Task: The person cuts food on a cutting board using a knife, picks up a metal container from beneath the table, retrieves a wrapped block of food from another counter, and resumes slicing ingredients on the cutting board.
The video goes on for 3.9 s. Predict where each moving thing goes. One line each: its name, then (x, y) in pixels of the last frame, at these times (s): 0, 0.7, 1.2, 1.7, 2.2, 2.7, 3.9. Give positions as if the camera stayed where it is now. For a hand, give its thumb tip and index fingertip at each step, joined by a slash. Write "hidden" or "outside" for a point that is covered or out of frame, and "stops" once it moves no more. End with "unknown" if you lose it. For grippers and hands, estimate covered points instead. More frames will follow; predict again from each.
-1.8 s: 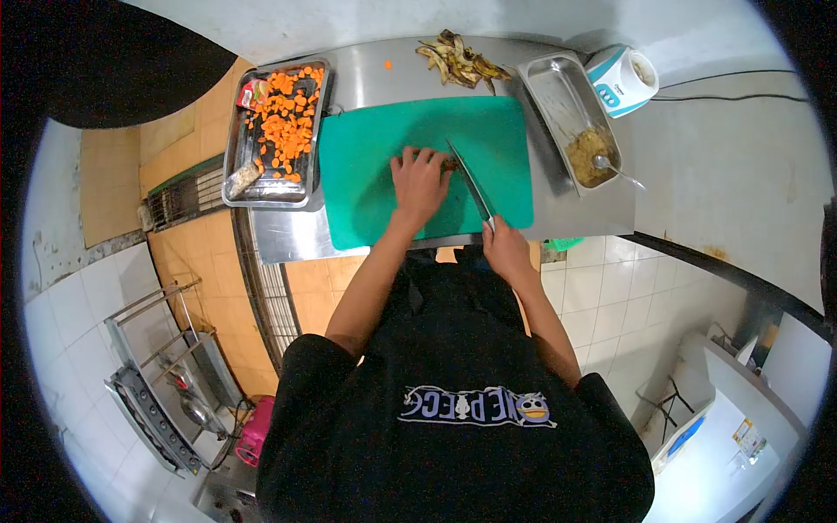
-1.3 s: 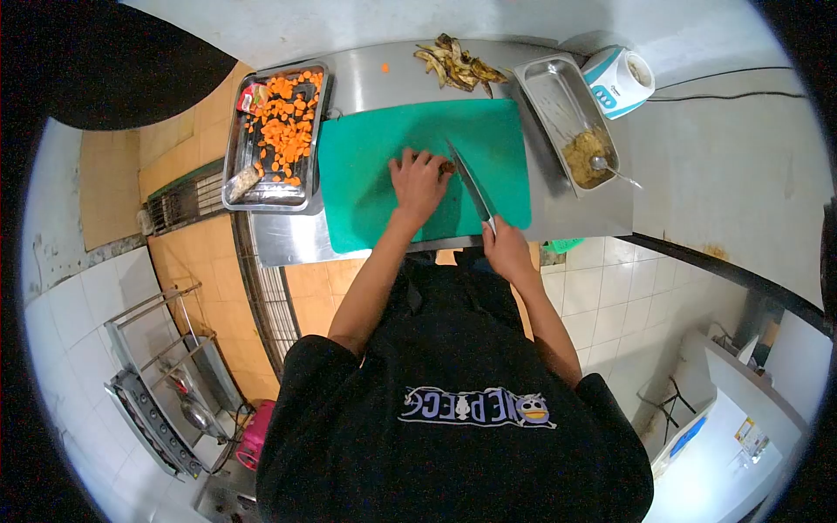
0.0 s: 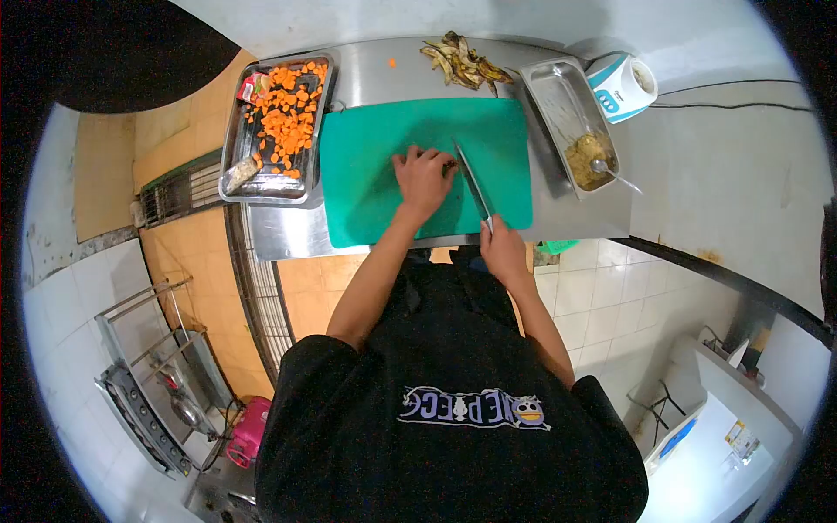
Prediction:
kitchen knife: (475, 187) (482, 170) (479, 190) (488, 184) (473, 192) (472, 188) (479, 188)
left hand: (452, 168)/(451, 162) (448, 158)/(445, 143) (450, 170)/(448, 159) stops
right hand: (481, 224)/(493, 220) (490, 209)/(499, 207) (487, 230)/(497, 227) (492, 218)/(502, 215) (480, 230)/(490, 229) (480, 225)/(490, 228) (481, 221)/(491, 221)

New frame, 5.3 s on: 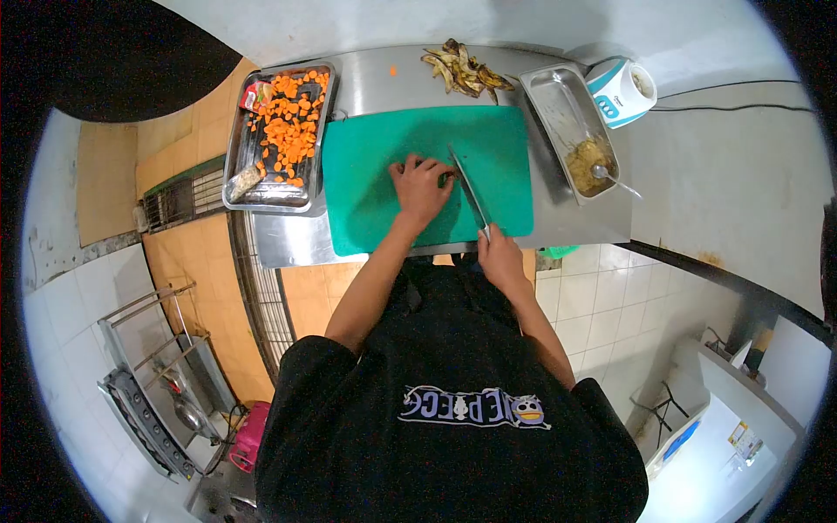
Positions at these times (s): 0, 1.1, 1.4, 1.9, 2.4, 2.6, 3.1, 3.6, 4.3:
small brown piece of food: (446, 177) (442, 176) (440, 176) (439, 176) (440, 176) (439, 175) (436, 175) (431, 173) (428, 174)
left hand: (451, 177)/(450, 172) (443, 175)/(443, 171) (443, 176)/(442, 171) (444, 178)/(443, 170) (443, 179)/(444, 171) (444, 175)/(443, 169) (435, 176)/(438, 170) (429, 183)/(430, 167) (426, 180)/(424, 168)

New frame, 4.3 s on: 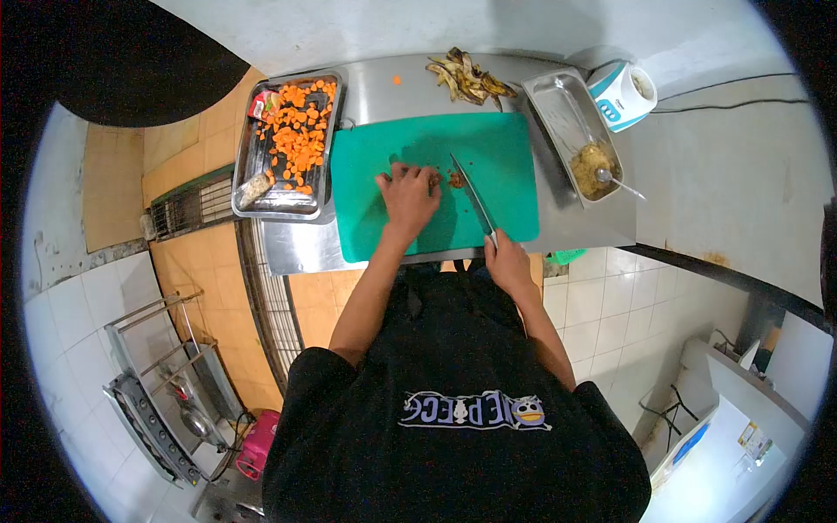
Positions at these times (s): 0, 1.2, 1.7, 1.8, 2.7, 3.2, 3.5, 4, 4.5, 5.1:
kitchen knife: (477, 201) (489, 201) (483, 210) (480, 212) (476, 202) (471, 199) (469, 195) (468, 200) (461, 201) (460, 200)
right hand: (485, 240)/(496, 233) (495, 239)/(505, 237) (489, 249)/(499, 246) (487, 250)/(497, 245) (479, 240)/(490, 234) (477, 236)/(486, 229) (476, 233)/(484, 231) (476, 238)/(483, 230) (471, 237)/(481, 240) (470, 239)/(479, 240)

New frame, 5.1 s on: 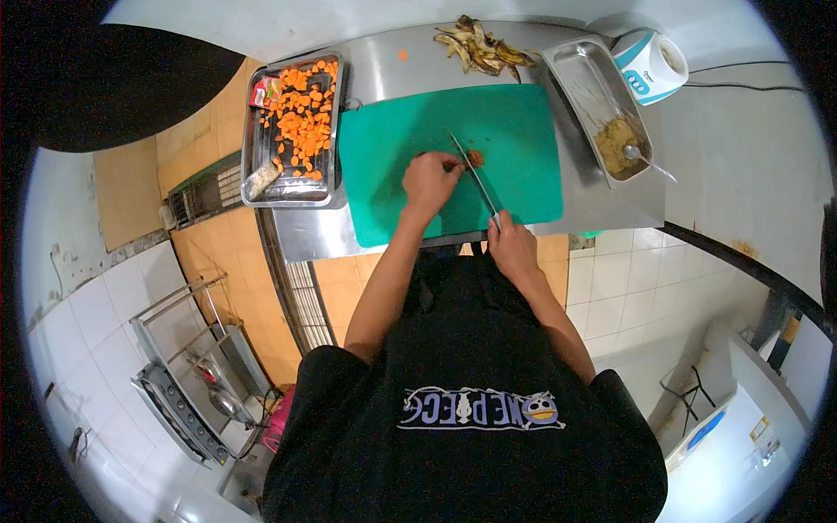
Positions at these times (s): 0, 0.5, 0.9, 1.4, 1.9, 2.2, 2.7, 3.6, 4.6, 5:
kitchen knife: (477, 179) (476, 179) (474, 177) (480, 171) (472, 172) (471, 169) (471, 170) (480, 182) (472, 157) (458, 143)
right hand: (489, 221)/(499, 221) (489, 222)/(500, 221) (487, 221)/(498, 217) (489, 216)/(500, 209) (485, 212)/(494, 207) (484, 211)/(495, 207) (483, 211)/(493, 208) (495, 224)/(504, 223) (483, 198)/(494, 195) (471, 184)/(481, 183)

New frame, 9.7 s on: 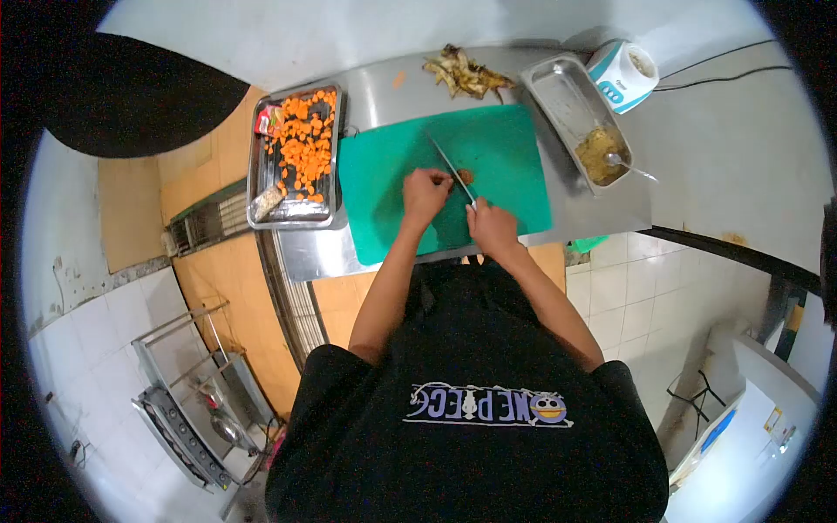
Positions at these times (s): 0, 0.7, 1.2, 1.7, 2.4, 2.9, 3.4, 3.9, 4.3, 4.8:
kitchen knife: (455, 174) (460, 183) (462, 184) (458, 178) (457, 179) (465, 187) (464, 184) (463, 187) (468, 185) (466, 192)
right hand: (469, 208)/(481, 211) (474, 220)/(485, 223) (475, 219)/(485, 224) (471, 213)/(482, 219) (468, 213)/(480, 218) (477, 221)/(487, 225) (477, 219)/(487, 223) (474, 222)/(485, 225) (478, 218)/(488, 222) (476, 222)/(486, 228)

